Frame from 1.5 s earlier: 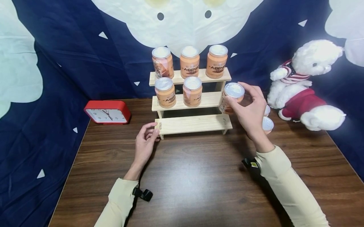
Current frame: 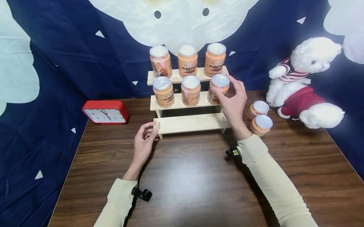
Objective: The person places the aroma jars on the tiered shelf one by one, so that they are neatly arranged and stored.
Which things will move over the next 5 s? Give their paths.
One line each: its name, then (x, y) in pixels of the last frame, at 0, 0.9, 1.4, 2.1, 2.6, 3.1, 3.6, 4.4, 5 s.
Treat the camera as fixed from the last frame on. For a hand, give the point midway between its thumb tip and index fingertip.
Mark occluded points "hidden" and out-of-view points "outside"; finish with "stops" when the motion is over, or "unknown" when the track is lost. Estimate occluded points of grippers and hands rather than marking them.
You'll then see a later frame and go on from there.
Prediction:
right hand: (215, 80) (219, 87) (226, 89) (240, 103) (249, 113) (258, 119) (260, 122) stops

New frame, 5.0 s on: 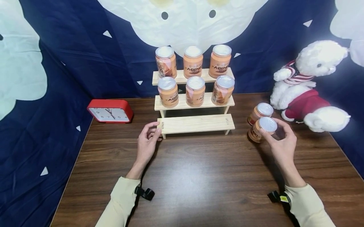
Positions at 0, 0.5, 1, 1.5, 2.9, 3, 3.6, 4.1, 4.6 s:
orange aroma jar with silver lid: (262, 130) (257, 127) (237, 128) (218, 126) (184, 122) (182, 123) (175, 119) stops
right hand: (262, 125) (258, 122) (236, 122) (215, 120) (177, 117) (175, 117) (167, 113) (167, 113) (170, 114)

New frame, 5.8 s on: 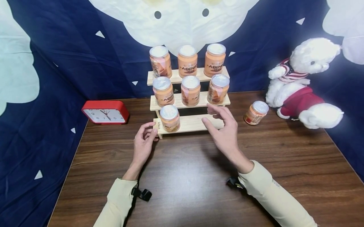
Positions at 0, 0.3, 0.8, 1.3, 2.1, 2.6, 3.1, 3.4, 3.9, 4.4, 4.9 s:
orange aroma jar with silver lid: (256, 113) (256, 113) (256, 113) (256, 113) (256, 113) (255, 113) (255, 113) (255, 113) (254, 111) (245, 112) (231, 117)
right hand: (200, 111) (212, 109) (230, 106) (249, 101) (258, 102) (256, 106) (256, 107) (254, 108) (254, 104) (244, 104) (230, 110)

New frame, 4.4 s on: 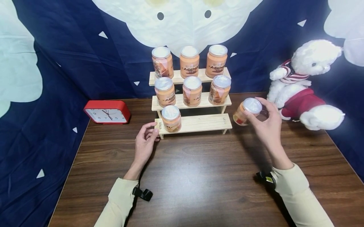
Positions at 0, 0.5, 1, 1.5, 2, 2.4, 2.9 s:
orange aroma jar with silver lid: (247, 112) (233, 117) (221, 119) (219, 117) stops
right hand: (246, 105) (231, 110) (217, 114) (215, 111) (215, 112) (220, 114) (230, 113)

